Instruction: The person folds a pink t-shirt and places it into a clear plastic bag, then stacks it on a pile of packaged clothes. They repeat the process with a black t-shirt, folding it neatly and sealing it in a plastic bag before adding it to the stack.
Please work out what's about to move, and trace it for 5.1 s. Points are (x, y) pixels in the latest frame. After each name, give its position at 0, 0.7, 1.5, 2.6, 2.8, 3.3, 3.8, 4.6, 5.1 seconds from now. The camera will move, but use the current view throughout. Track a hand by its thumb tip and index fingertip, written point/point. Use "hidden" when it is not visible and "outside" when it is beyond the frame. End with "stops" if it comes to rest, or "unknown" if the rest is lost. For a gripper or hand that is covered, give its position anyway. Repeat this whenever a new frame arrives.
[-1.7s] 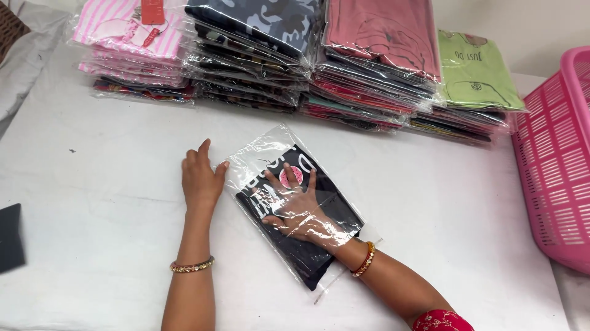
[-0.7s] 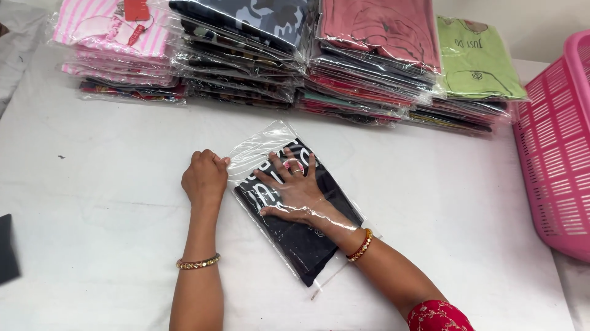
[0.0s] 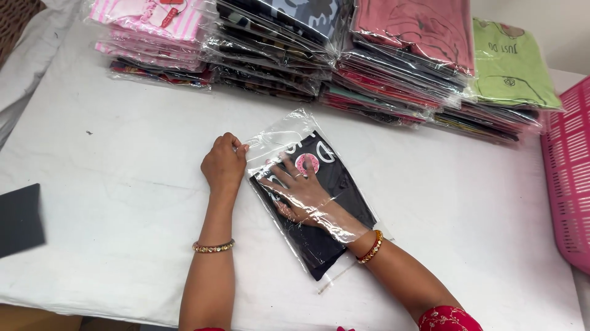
black folded t-shirt with donut print: (313, 202) (309, 200) (316, 194) (300, 171) (299, 170) (293, 165) (315, 182) (311, 168) (309, 161)
clear plastic bag: (311, 194) (306, 196) (308, 189) (305, 186) (305, 186) (299, 183) (319, 193) (313, 182) (313, 178)
left hand: (246, 145)/(235, 149) (266, 197)/(248, 166) (329, 293)/(332, 282) (320, 289)/(327, 277) (321, 288)/(328, 277) (320, 287)/(325, 277) (326, 288)/(337, 276) (342, 184)/(341, 151) (373, 200)/(367, 193)
right hand: (277, 204)/(261, 180) (290, 232)/(274, 208) (330, 263)/(309, 235) (297, 224)/(277, 195) (312, 225)/(288, 199) (301, 206)/(271, 176) (321, 224)/(304, 199) (297, 171)/(301, 137) (290, 180)/(295, 142)

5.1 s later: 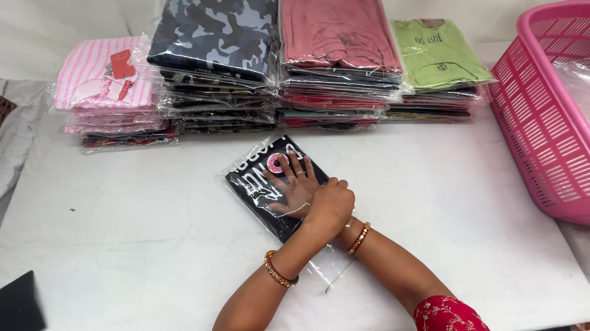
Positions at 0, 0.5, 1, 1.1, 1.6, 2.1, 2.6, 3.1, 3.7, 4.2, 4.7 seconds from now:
clear plastic bag: (289, 200) (289, 202) (293, 201) (293, 202) (304, 206) (302, 207) (300, 208) (299, 206) (297, 208) (283, 194) (284, 189)
left hand: (350, 207)/(344, 202) (359, 203)/(350, 198) (363, 212)/(355, 207) (363, 213)/(355, 208) (288, 193)/(283, 173) (289, 194)/(284, 172) (303, 208)/(295, 178) (299, 211)/(294, 189) (285, 270)/(289, 255) (273, 240)/(264, 253) (270, 229)/(259, 220)
right hand: (268, 208)/(263, 171) (263, 205)/(261, 167) (265, 205)/(260, 171) (265, 205)/(261, 170) (297, 233)/(286, 213) (313, 252)/(301, 220) (350, 275)/(334, 252) (324, 212)/(311, 184) (359, 220)/(343, 216) (332, 199)/(338, 206) (328, 212)/(329, 205)

